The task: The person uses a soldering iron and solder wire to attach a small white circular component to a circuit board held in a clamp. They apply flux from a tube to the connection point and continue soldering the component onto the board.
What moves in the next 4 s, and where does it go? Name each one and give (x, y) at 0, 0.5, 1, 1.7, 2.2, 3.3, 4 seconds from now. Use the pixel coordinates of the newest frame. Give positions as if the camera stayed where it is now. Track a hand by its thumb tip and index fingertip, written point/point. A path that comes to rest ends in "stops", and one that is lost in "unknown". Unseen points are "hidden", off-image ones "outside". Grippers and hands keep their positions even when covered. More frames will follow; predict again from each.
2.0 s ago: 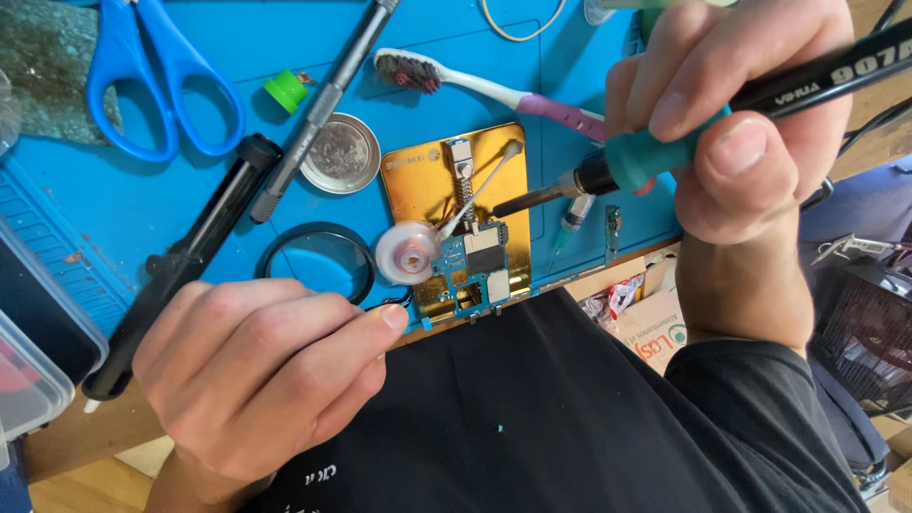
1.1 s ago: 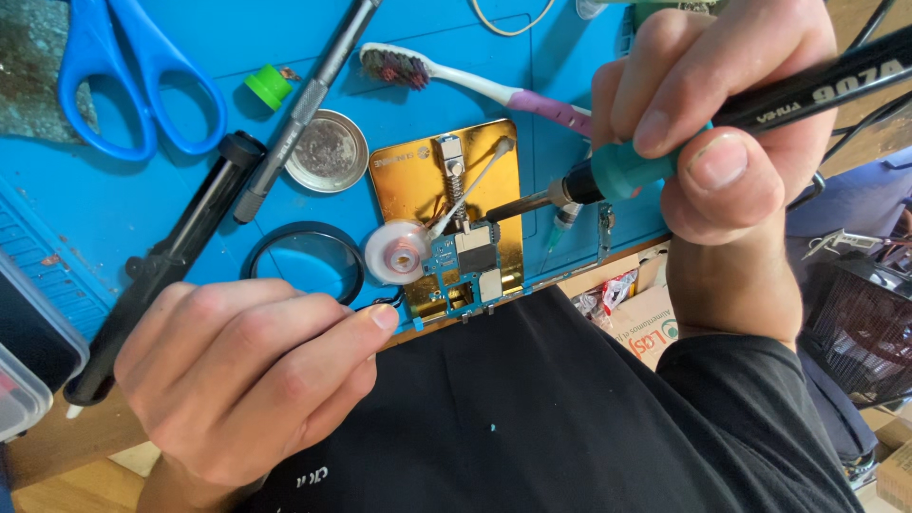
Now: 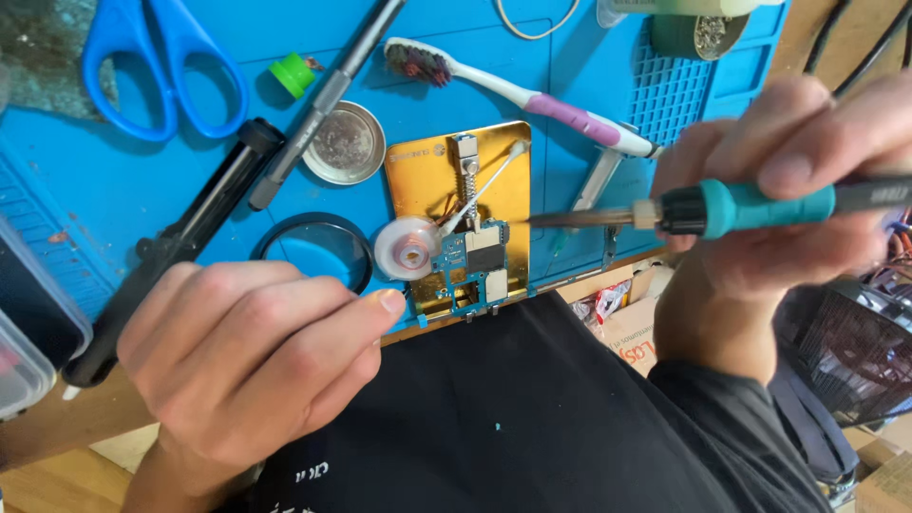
soldering iron with teal grip: (741, 207) (745, 267) (724, 265) (689, 265) (669, 264) (655, 261) (649, 265)
small white desoldering wick spool: (409, 249) (409, 249) (409, 249) (376, 258) (380, 310) (424, 286) (417, 296)
blue spool of solder wire: hidden (286, 311) (237, 211) (211, 228) stops
cotton swab: (482, 188) (482, 188) (482, 188) (460, 219) (445, 196) stops
left hand: (384, 322)/(388, 304) (344, 219)/(338, 207) (426, 264)/(400, 242) (370, 299)/(369, 210) (385, 289)/(380, 280) (435, 264)/(459, 263) (432, 277)/(447, 268)
right hand: (852, 240)/(781, 182) (771, 304)/(762, 245) (739, 291)/(739, 254) (697, 288)/(702, 253) (671, 284)/(686, 255) (660, 281)/(678, 253) (653, 290)/(669, 260)

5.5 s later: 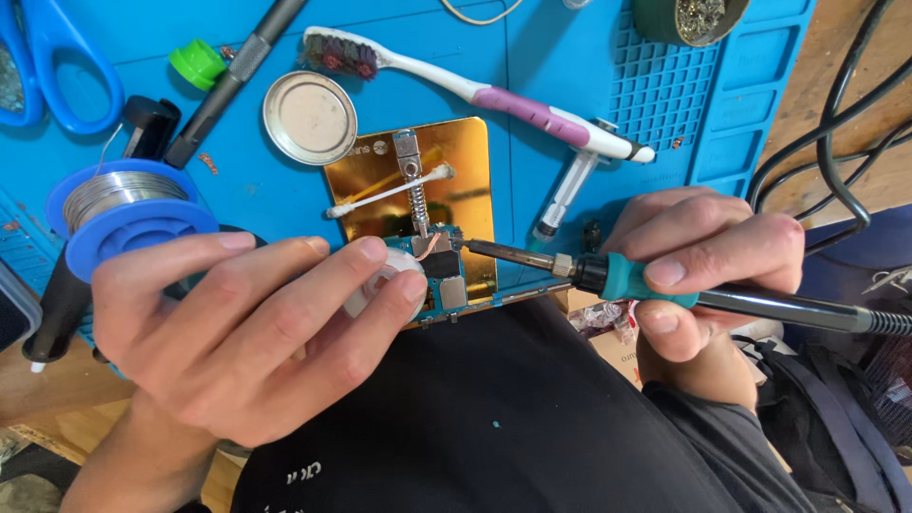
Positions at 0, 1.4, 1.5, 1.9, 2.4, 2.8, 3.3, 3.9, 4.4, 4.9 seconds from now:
soldering iron with teal grip: (637, 281) (622, 277) (622, 278) (610, 289) (599, 300) stops
small white desoldering wick spool: (388, 279) (388, 268) (388, 267) (382, 262) stops
left hand: (407, 274)/(417, 275) (389, 257)/(415, 265) (394, 263)/(413, 268) (393, 258)/(411, 265) (399, 261)/(407, 260) (406, 259)/(407, 262) (400, 258)/(408, 262) (400, 257)/(415, 263) (395, 250)/(408, 265) (392, 260)/(408, 261)
right hand: (646, 307)/(678, 273) (631, 305)/(662, 273) (627, 306)/(658, 274) (618, 322)/(636, 291) (607, 340)/(624, 311) (592, 331)/(614, 321) (593, 325)/(612, 319) (599, 335)/(615, 321) (601, 341)/(623, 321) (604, 330)/(621, 319)

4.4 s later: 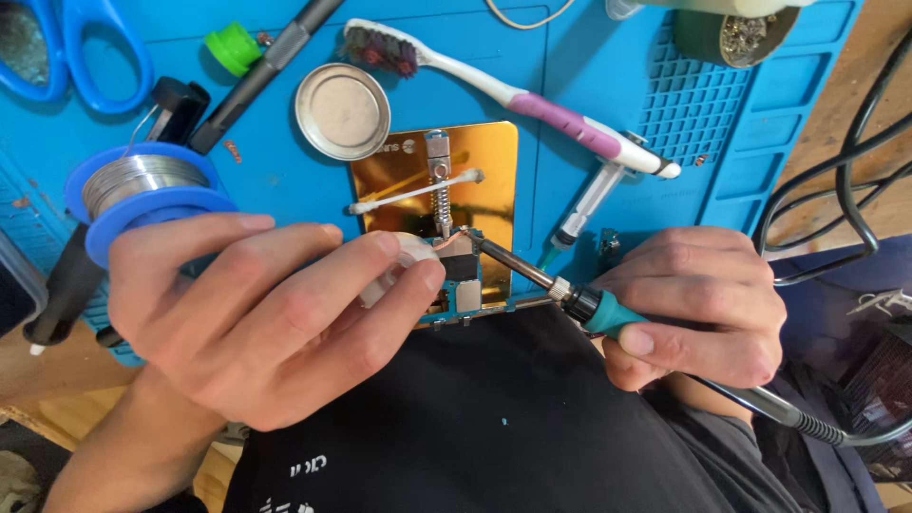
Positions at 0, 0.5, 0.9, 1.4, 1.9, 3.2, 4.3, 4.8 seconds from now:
soldering iron with teal grip: (617, 318) (619, 314) (640, 320) (625, 317) (614, 314) (621, 325) (632, 322) (639, 324)
small white desoldering wick spool: (402, 262) (401, 262) (403, 264) (402, 254) (396, 252) (396, 252) (410, 261) (419, 271)
left hand: (421, 251)/(432, 266) (417, 261)/(433, 263) (429, 262)/(434, 262) (418, 247)/(435, 256) (421, 251)/(435, 251) (421, 250)/(441, 245) (432, 254)/(445, 255) (445, 259)/(461, 263)
right hand: (618, 353)/(641, 334) (622, 342)/(639, 332) (639, 365)/(677, 336) (633, 348)/(633, 327) (614, 347)/(628, 327) (620, 358)/(635, 338) (643, 352)/(657, 334) (649, 360)/(668, 336)

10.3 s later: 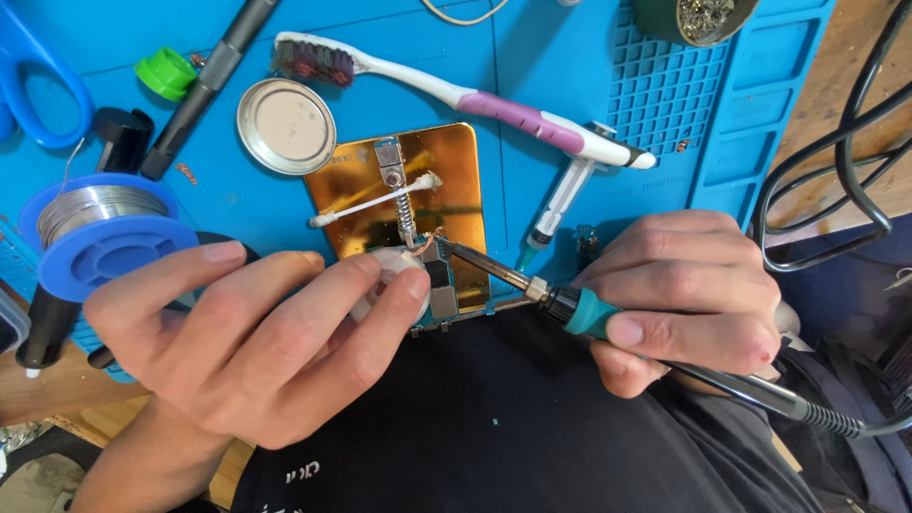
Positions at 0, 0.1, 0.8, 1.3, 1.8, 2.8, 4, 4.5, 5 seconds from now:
soldering iron with teal grip: (596, 315) (596, 315) (591, 311) (631, 317) (641, 326) (597, 289) (546, 295) (535, 325) (548, 313)
small white desoldering wick spool: (389, 278) (390, 278) (389, 279) (381, 285) (383, 284) (356, 302) (362, 303) (361, 303) (353, 302)
left hand: (408, 276)/(420, 267) (405, 274)/(420, 265) (406, 267)/(422, 266) (389, 273)/(410, 283) (407, 283)/(414, 279) (370, 290)/(386, 300) (390, 296)/(394, 297) (390, 296)/(386, 304) (381, 289)/(374, 304)
right hand: (608, 350)/(631, 325) (604, 350)/(631, 325) (600, 345)/(633, 320) (637, 363)/(684, 329) (654, 385)/(699, 344) (600, 375)/(566, 247) (517, 350)/(511, 249) (517, 405)/(512, 281) (541, 386)/(543, 281)

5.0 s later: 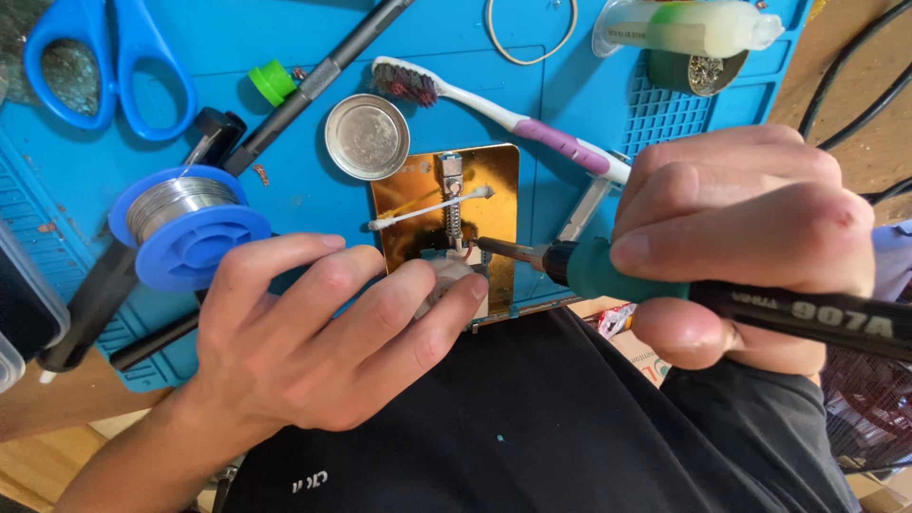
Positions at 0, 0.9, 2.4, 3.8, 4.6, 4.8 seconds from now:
soldering iron with teal grip: (641, 279) (641, 278) (633, 284) (686, 305) (689, 294) (688, 293)
small white desoldering wick spool: (445, 284) (442, 283) (449, 279) (446, 279) (450, 251) (448, 247)
left hand: (472, 271)/(463, 285) (472, 271)/(470, 287) (476, 276)/(480, 279) (465, 276)/(473, 279) (460, 249)/(484, 259) (457, 251)/(482, 261)
right hand: (657, 328)/(620, 261) (654, 332)/(621, 254) (650, 338)/(602, 279) (752, 373)/(658, 296) (721, 326)/(722, 279) (721, 330)/(726, 278)

